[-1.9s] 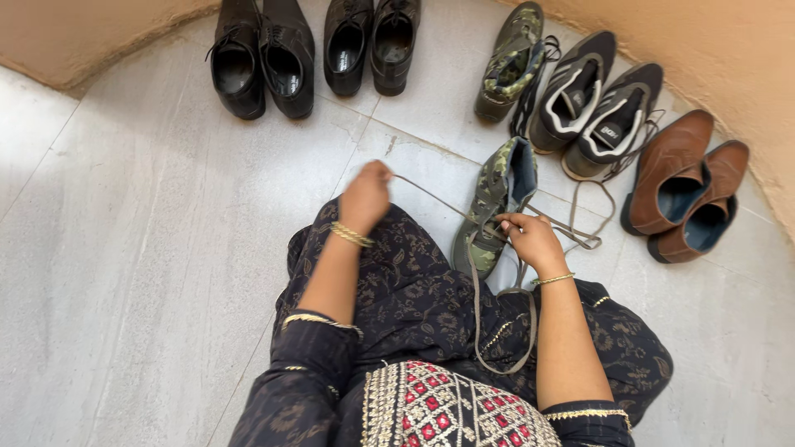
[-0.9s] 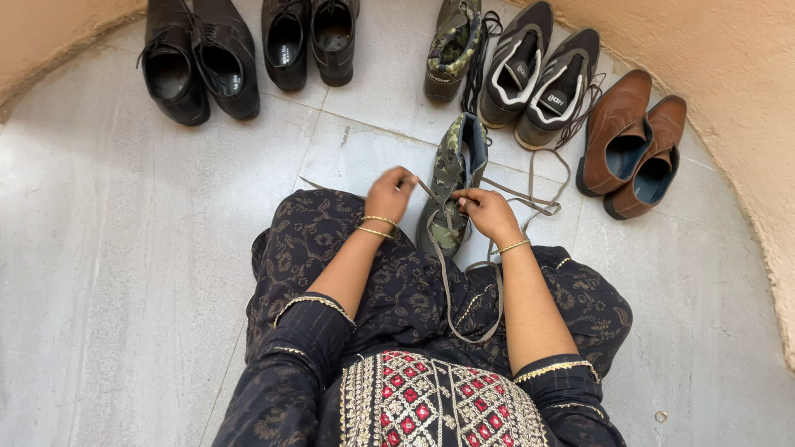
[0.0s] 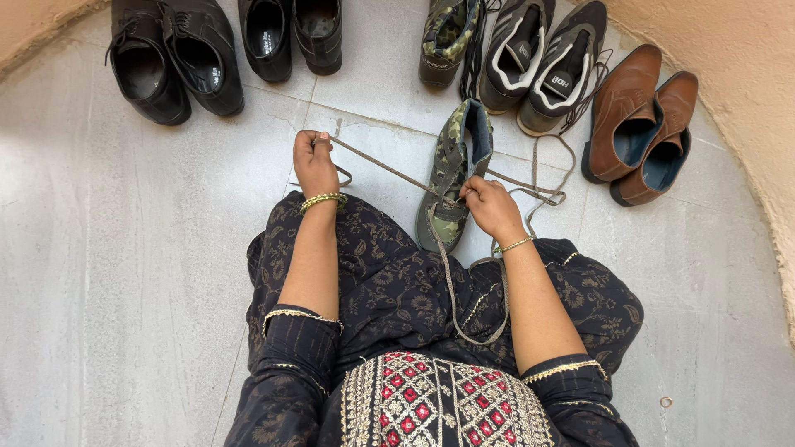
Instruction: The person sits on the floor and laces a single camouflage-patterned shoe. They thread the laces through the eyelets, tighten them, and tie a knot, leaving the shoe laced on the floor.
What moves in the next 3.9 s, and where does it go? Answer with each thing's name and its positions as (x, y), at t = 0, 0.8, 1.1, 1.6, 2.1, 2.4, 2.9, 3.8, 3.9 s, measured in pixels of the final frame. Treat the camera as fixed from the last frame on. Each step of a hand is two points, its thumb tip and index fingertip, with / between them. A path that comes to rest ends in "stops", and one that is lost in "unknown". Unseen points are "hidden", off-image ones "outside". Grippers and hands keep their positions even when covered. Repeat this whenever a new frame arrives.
grey-brown shoelace: (416, 184) (441, 218) (440, 212) (443, 199) (452, 194) (460, 191) (459, 193) (466, 187) (466, 186)
left hand: (324, 133)/(326, 144) (426, 201)/(433, 197) (429, 208)/(434, 202) (433, 204)/(428, 200) (432, 212)/(428, 208) (433, 209)/(433, 204) (441, 195)/(448, 202) (441, 201)/(440, 206) (442, 204)/(438, 206)
right hand: (470, 191)/(464, 195) (443, 218)/(445, 223) (452, 203)/(452, 209) (457, 193)/(448, 184) (460, 182)/(454, 176) (488, 183)/(483, 174) (487, 183)/(483, 181) (509, 171)/(513, 172) (513, 170)/(519, 169)

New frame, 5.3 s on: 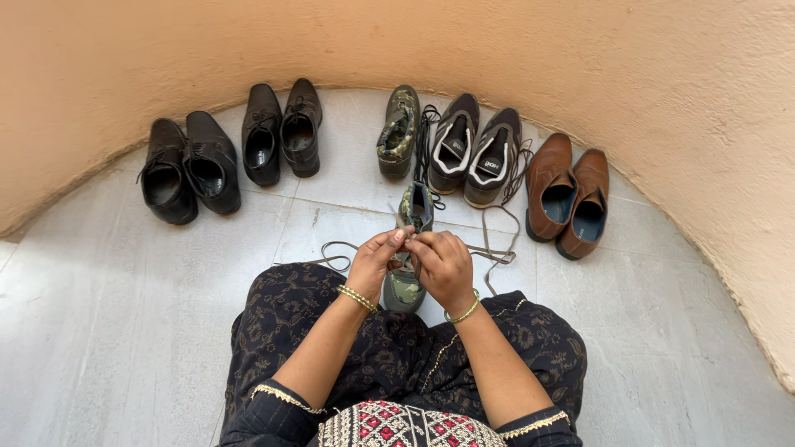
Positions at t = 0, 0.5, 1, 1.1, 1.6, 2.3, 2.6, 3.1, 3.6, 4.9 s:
camouflage high-top shoe: (409, 258) (409, 258) (414, 232) (412, 232) (415, 230) stops
grey-brown shoelace: (407, 241) (395, 255) (414, 257) (414, 257) (425, 262) (426, 262) (426, 262) (441, 252) (445, 262) (443, 263)
left hand: (399, 231)/(411, 231) (368, 207)/(381, 210) (412, 251)/(411, 248) (412, 253)/(413, 250) (420, 259)/(419, 259) stops
right hand: (409, 250)/(409, 241) (427, 236)/(425, 226) (423, 250)/(437, 260) (429, 251)/(437, 258) (441, 252)/(441, 262) (432, 250)/(433, 260) (428, 262)/(436, 263) (479, 237)/(480, 236) (453, 246)/(462, 241) (483, 238)/(488, 231)

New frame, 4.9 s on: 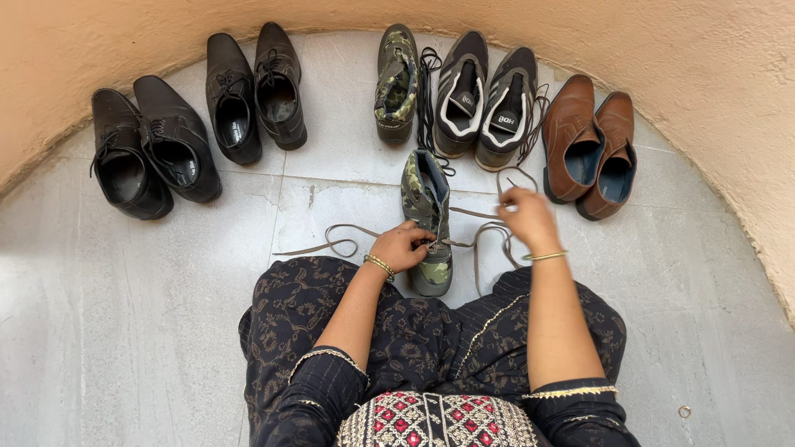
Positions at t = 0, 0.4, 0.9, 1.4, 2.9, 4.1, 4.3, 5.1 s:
grey-brown shoelace: (455, 243) (438, 243) (438, 242) (428, 246) (524, 247) (423, 239) stops
left hand: (425, 249)/(433, 239) (430, 243)/(429, 239) (427, 240)/(432, 237) (413, 246)/(408, 238) (418, 261)/(407, 249) (417, 235)/(415, 233) (419, 236)/(417, 236) (415, 229)/(414, 231)
right hand: (499, 213)/(503, 204) (443, 244)/(451, 241) (448, 243)/(454, 241) (445, 238)/(450, 238) (779, 308)/(767, 303) (428, 232)/(429, 227) stops

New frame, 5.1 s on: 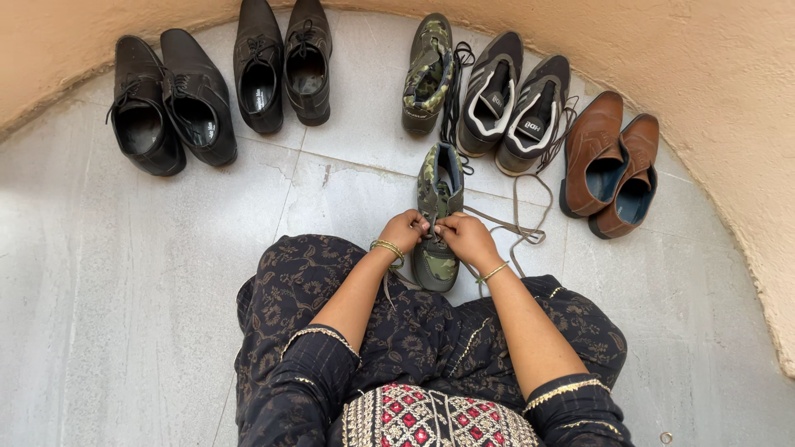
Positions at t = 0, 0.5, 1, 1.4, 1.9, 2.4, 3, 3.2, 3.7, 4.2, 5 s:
camouflage high-top shoe: (437, 214) (418, 205) (436, 221) stops
grey-brown shoelace: (432, 233) (418, 220) (420, 238) (408, 217) (423, 233) (423, 234) (411, 223) (425, 235) (428, 236) (432, 237) (424, 231)
left hand: (425, 222)/(423, 225) (392, 205)/(389, 209) (414, 222)/(412, 227) (290, 175)/(297, 176) (419, 227)/(411, 214) (415, 229)/(408, 231) (363, 201)/(353, 196) (417, 233)/(414, 224) (423, 239)/(425, 229) (427, 234)/(423, 232) (404, 215)/(401, 209)
right hand: (437, 229)/(438, 225) (439, 224)/(435, 210) (439, 219)/(448, 203) (470, 216)/(472, 203) (460, 217)/(462, 204) (459, 218)/(462, 205) (458, 219)/(461, 207) (457, 219)/(461, 207) (456, 219)/(458, 206) (456, 220)/(457, 207) (450, 219)/(453, 206)

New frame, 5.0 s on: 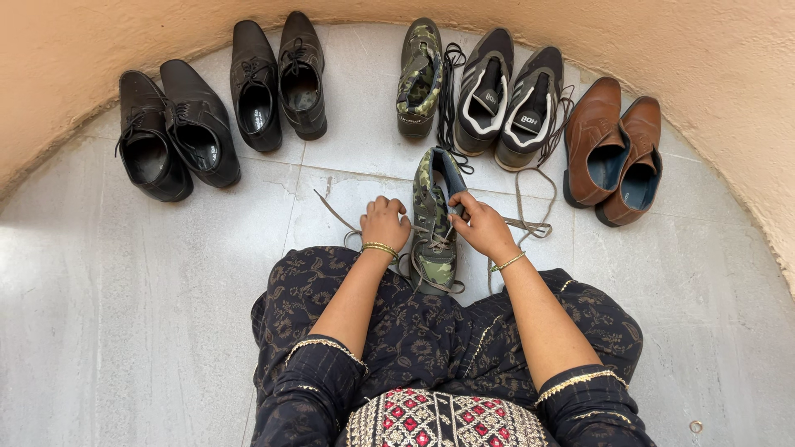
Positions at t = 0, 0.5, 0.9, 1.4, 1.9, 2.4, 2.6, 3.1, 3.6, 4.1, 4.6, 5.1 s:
grey-brown shoelace: (426, 232) (431, 244) (421, 247) (445, 225) (413, 230) (416, 241) (439, 235) (439, 239) stops
left hand: (405, 217)/(402, 212) (425, 260)/(415, 266) (422, 234)/(424, 246) (368, 190)/(366, 204) (289, 167)/(302, 181) (391, 197)/(375, 206) (438, 232)/(434, 224) (423, 236)/(428, 228) (441, 237)/(442, 232) (449, 235)/(443, 228) (443, 235)/(440, 234) (442, 234)/(440, 234)
right hand: (449, 218)/(452, 205) (437, 231)/(433, 224) (431, 253)/(429, 247) (503, 188)/(498, 202) (449, 243)/(450, 251) (436, 223)/(454, 240) (445, 222)/(465, 237) (456, 224)/(457, 237) (456, 226)/(454, 237) (456, 226)/(457, 235) (452, 227)/(459, 233) (457, 241)/(455, 235)

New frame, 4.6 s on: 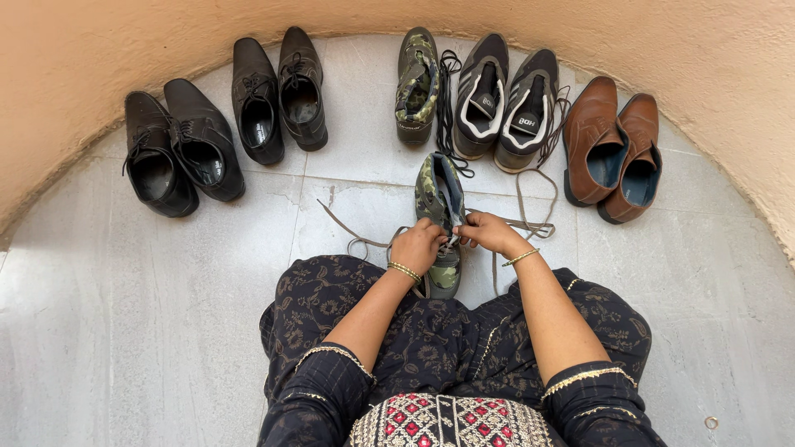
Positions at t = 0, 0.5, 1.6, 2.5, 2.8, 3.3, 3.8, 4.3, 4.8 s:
grey-brown shoelace: (447, 242) (447, 245) (447, 244) (448, 244) (464, 235) (449, 242) (478, 230) (453, 241) (453, 238)
left hand: (445, 238)/(442, 237) (444, 237)/(442, 237) (441, 239)/(443, 235) (441, 240)/(441, 235) (440, 235)/(444, 232) (421, 231)/(437, 227) (421, 228)/(433, 229) (433, 243)/(445, 224) (430, 240)/(444, 223)
right hand: (453, 230)/(460, 236) (459, 243)/(457, 238) (454, 241)/(460, 240) (455, 244)/(458, 243) (520, 209)/(519, 208) (464, 238)/(470, 225) (575, 200)/(580, 201) (462, 239)/(468, 233) (467, 238)/(466, 234)

